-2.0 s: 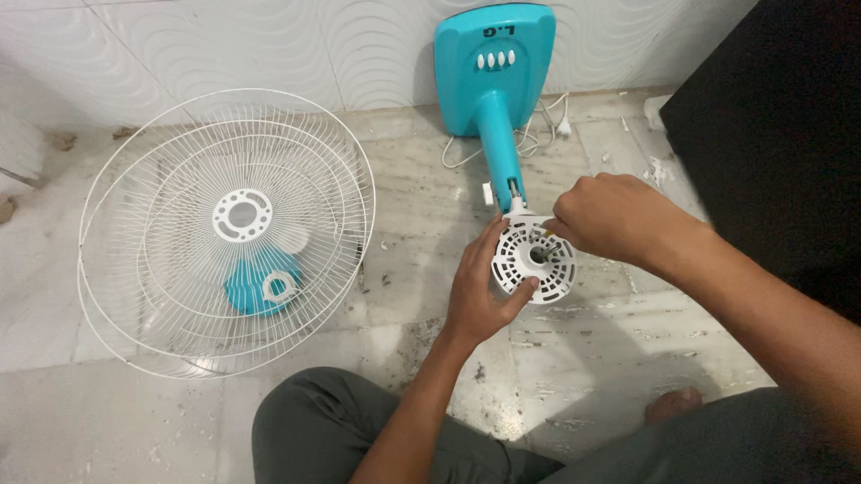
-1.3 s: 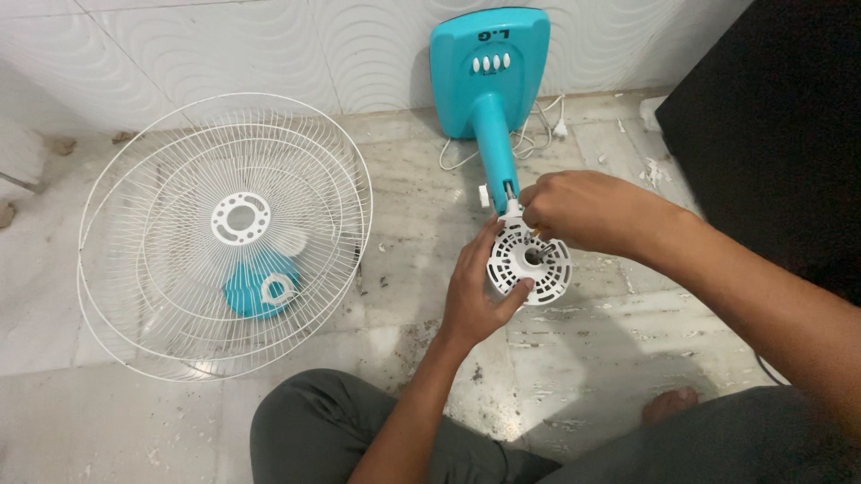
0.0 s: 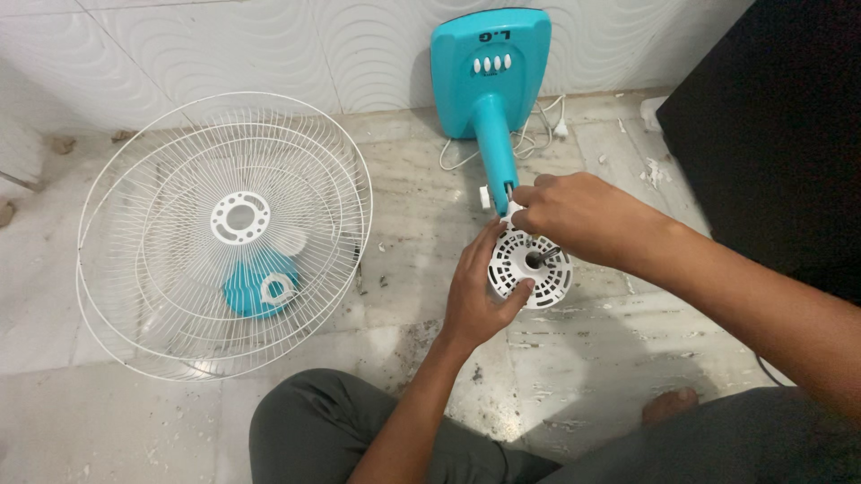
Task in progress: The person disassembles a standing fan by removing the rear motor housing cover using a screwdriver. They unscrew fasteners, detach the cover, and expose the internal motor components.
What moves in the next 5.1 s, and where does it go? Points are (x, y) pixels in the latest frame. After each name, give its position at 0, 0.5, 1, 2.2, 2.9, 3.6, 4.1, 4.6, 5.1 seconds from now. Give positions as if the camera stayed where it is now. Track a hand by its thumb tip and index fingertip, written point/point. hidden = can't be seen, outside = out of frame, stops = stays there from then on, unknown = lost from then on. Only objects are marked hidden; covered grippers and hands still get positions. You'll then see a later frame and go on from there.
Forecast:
right hand: (549, 226)/(526, 219) (545, 233)/(596, 248) (556, 249)/(544, 232) (547, 248)/(535, 236) (555, 237)/(577, 240) (551, 245)/(551, 231) (559, 233)/(584, 242) (555, 247)/(552, 234) (554, 235)/(586, 245)

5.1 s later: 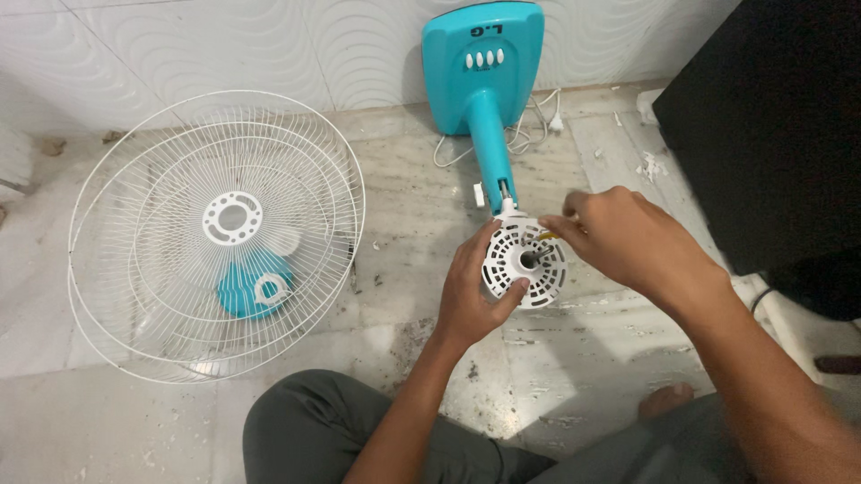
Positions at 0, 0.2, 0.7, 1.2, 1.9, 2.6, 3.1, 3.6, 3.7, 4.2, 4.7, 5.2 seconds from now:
yellow-handled screwdriver: (549, 235) (550, 233) (555, 234) (552, 238) (575, 252) (578, 249) (567, 249) (569, 255) (567, 255) (562, 249) (574, 253) (585, 243)
left hand: (526, 282)/(495, 222) (526, 282)/(495, 222) (526, 282)/(497, 221) (526, 282)/(496, 221) (525, 282)/(517, 236) (524, 281)/(517, 236) (524, 282)/(516, 236) (525, 279)/(512, 233) (525, 280)/(512, 234) (526, 283)/(517, 234) stops
right hand: (550, 230)/(583, 239) (552, 236)/(574, 238) (577, 236)/(558, 233) (557, 239)/(560, 235) (577, 265)/(570, 247) (579, 266)/(564, 248) (573, 261)/(561, 250) (566, 270)/(559, 256) (568, 269)/(560, 255) (573, 262)/(564, 254) (571, 266)/(565, 253) (561, 246)/(568, 237)

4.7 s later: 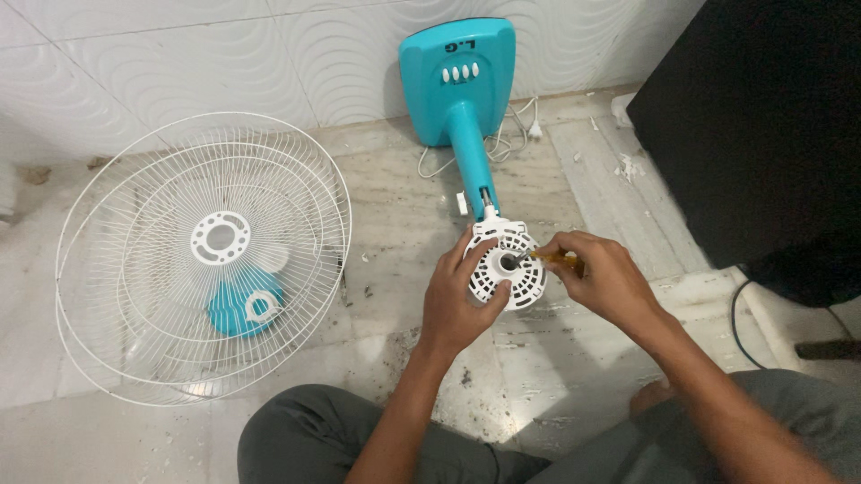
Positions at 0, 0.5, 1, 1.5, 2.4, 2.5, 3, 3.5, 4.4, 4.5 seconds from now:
yellow-handled screwdriver: (552, 257) (561, 248) (565, 245) (563, 248) (563, 256) (564, 258) (559, 256) stops
right hand: (549, 270)/(544, 258) (539, 252)/(545, 242) stops

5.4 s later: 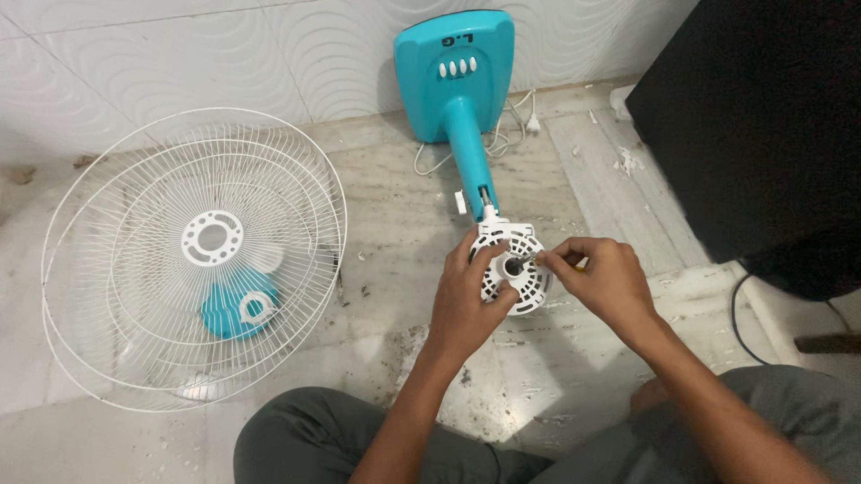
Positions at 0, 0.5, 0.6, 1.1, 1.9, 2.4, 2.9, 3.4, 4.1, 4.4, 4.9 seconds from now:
yellow-handled screwdriver: (557, 259) (555, 260) (554, 260) (564, 259) (571, 248) (572, 251) (538, 248) (538, 248) (538, 244) (575, 235) (551, 243)
left hand: (506, 288)/(505, 246) (506, 287)/(503, 245) (506, 288)/(503, 248) (499, 284)/(504, 246) (492, 252)/(506, 245) (493, 254)/(501, 247) (388, 283)/(382, 284) (365, 287)/(363, 292) (431, 283)/(425, 267) (540, 321)/(464, 259) (535, 310)/(475, 246)
right hand: (542, 261)/(550, 262) (539, 259)/(546, 262) (539, 259)/(546, 261) (549, 260)/(557, 267) (560, 243)/(570, 250) (556, 248)/(568, 256) (533, 253)/(536, 255) (534, 250)/(536, 255) (535, 243)/(541, 251) (545, 246)/(575, 250) (526, 239)/(536, 261)

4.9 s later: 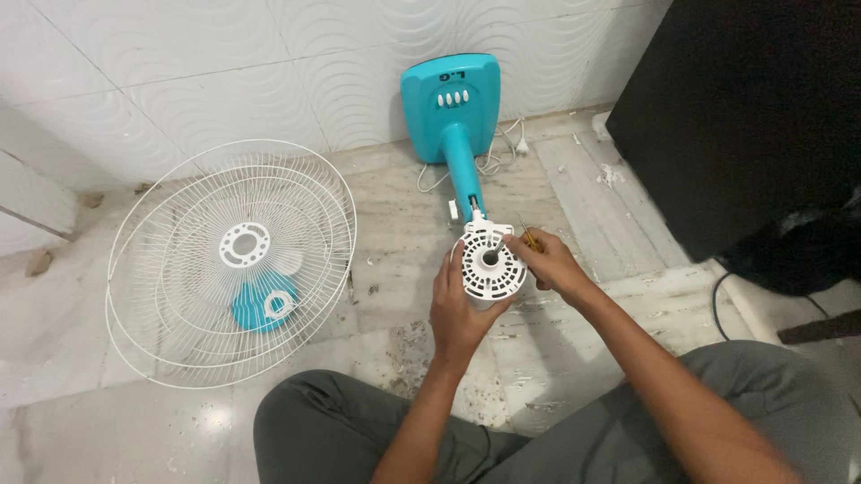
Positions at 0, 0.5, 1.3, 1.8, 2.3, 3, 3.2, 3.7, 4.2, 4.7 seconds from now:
teal fan body with white motor housing: (464, 173) (514, 177) (534, 181) stops
yellow-handled screwdriver: (530, 241) (534, 262) (523, 256) (500, 288) (493, 288) (488, 275) (488, 275) (499, 276) stops
left hand: (515, 299)/(460, 243) (497, 314)/(469, 239) (482, 284)/(430, 221) (480, 282)/(444, 231) (479, 282)/(442, 236) stops
right hand: (507, 238)/(518, 258) (516, 254)/(524, 276) (526, 253)/(526, 264) (500, 299)/(499, 288) (489, 300)/(494, 286) (485, 283)/(488, 273) (485, 285)/(487, 273) (499, 290)/(496, 275) (502, 290)/(500, 275) (507, 288)/(504, 274)

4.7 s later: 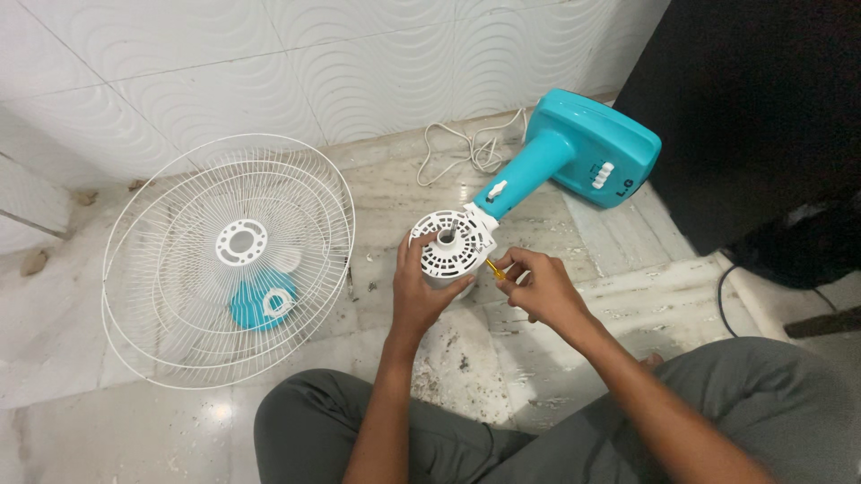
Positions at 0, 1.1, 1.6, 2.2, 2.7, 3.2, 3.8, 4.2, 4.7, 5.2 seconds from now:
yellow-handled screwdriver: (496, 270) (488, 280) (479, 294) (470, 303) (474, 293) (470, 284) (478, 300) stops
left hand: (472, 277)/(436, 234) (454, 289)/(411, 225) (475, 284)/(421, 230) (466, 291)/(426, 230) stops
right hand: (500, 284)/(497, 269) (483, 283)/(484, 274) (472, 302)/(481, 295) (463, 313)/(470, 308) (467, 302)/(474, 295) (465, 293)/(468, 284) (466, 298)/(472, 295) (469, 300)/(476, 297) stops

